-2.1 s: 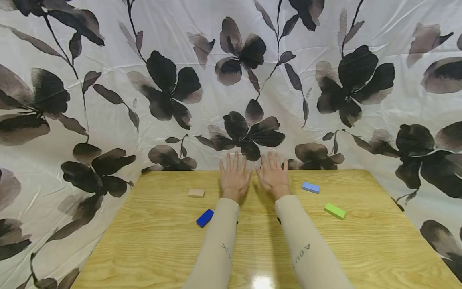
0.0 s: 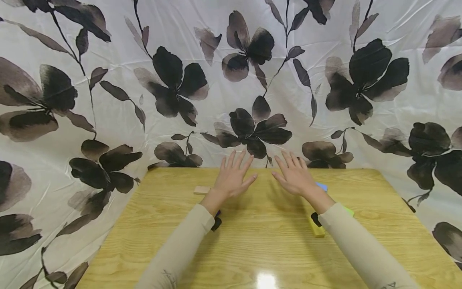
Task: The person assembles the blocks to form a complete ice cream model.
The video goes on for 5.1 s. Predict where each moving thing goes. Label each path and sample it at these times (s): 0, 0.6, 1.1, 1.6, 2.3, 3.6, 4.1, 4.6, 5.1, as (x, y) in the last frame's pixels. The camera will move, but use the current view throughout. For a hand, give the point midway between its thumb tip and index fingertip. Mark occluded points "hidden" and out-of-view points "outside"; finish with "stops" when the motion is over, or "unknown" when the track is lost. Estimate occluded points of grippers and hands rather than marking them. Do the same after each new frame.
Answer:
left hand: (248, 165) (232, 175) (215, 183) (208, 195) (205, 211) (205, 217) (204, 215) stops
right hand: (267, 164) (284, 174) (298, 187) (304, 202) (307, 223) stops

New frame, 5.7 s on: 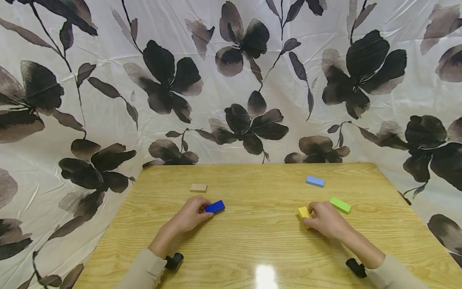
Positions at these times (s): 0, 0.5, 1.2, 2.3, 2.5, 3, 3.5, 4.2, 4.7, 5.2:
dark blue block: (215, 207) (221, 205) (230, 203) (247, 201) (251, 201) (261, 202) (265, 204) stops
yellow block: (306, 215) (300, 213) (293, 211) (279, 211) (277, 211) (274, 213) (271, 214) stops
left hand: (207, 209) (213, 206) (222, 204) (238, 203) (242, 203) (252, 204) (256, 205) stops
right hand: (298, 217) (293, 215) (285, 212) (272, 213) (271, 213) (267, 215) (266, 217) (264, 218) stops

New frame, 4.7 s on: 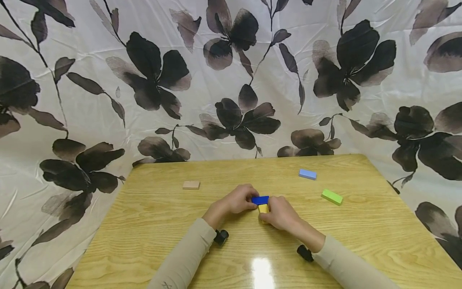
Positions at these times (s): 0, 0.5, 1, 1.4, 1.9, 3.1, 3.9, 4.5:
left hand: (251, 201) (252, 201) (252, 201) (252, 200) (251, 200) (214, 193) (196, 185) (189, 182)
right hand: (257, 215) (258, 216) (259, 216) (258, 216) (260, 214) (291, 195) (309, 191) (318, 188)

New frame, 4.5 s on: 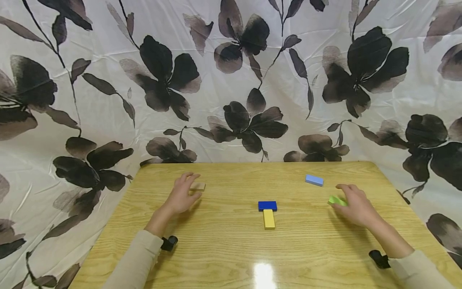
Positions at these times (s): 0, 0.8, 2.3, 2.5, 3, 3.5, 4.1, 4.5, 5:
lime green block: (337, 201) (337, 201) (337, 201) (337, 201) (340, 204) (340, 204) (338, 203) (333, 201) (328, 198)
right hand: (325, 194) (331, 198) (334, 204) (334, 204) (334, 205) (333, 206) (330, 206) (327, 203) (322, 200)

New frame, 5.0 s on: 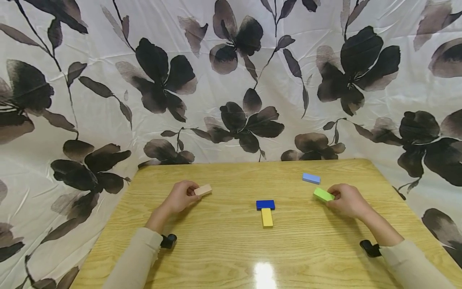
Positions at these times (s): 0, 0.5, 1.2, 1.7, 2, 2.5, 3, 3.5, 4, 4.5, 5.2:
tan wooden block: (203, 190) (208, 191) (219, 191) (227, 191) (233, 192) (243, 192) (249, 194) (254, 194) (257, 194) stops
lime green block: (324, 195) (316, 192) (302, 193) (293, 192) (289, 192) (283, 190) (280, 189) (276, 188) (272, 186) (270, 187) (267, 189)
left hand: (194, 192) (200, 193) (210, 193) (218, 193) (224, 193) (234, 194) (240, 195) (244, 195) (247, 196) stops
right hand: (319, 198) (311, 195) (296, 196) (288, 194) (284, 194) (278, 191) (275, 191) (271, 190) (268, 188) (265, 187) (261, 190)

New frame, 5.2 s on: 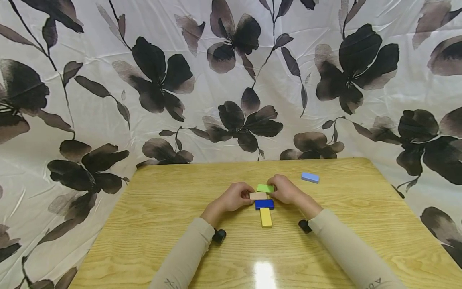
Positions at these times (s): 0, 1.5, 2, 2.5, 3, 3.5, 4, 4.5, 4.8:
left hand: (247, 197) (248, 192) (247, 192) (248, 192) (247, 193) (248, 195) (254, 205) (256, 205) unknown
right hand: (260, 189) (261, 188) (260, 188) (261, 188) (263, 187) (269, 189) (284, 184) (300, 175) (305, 176)

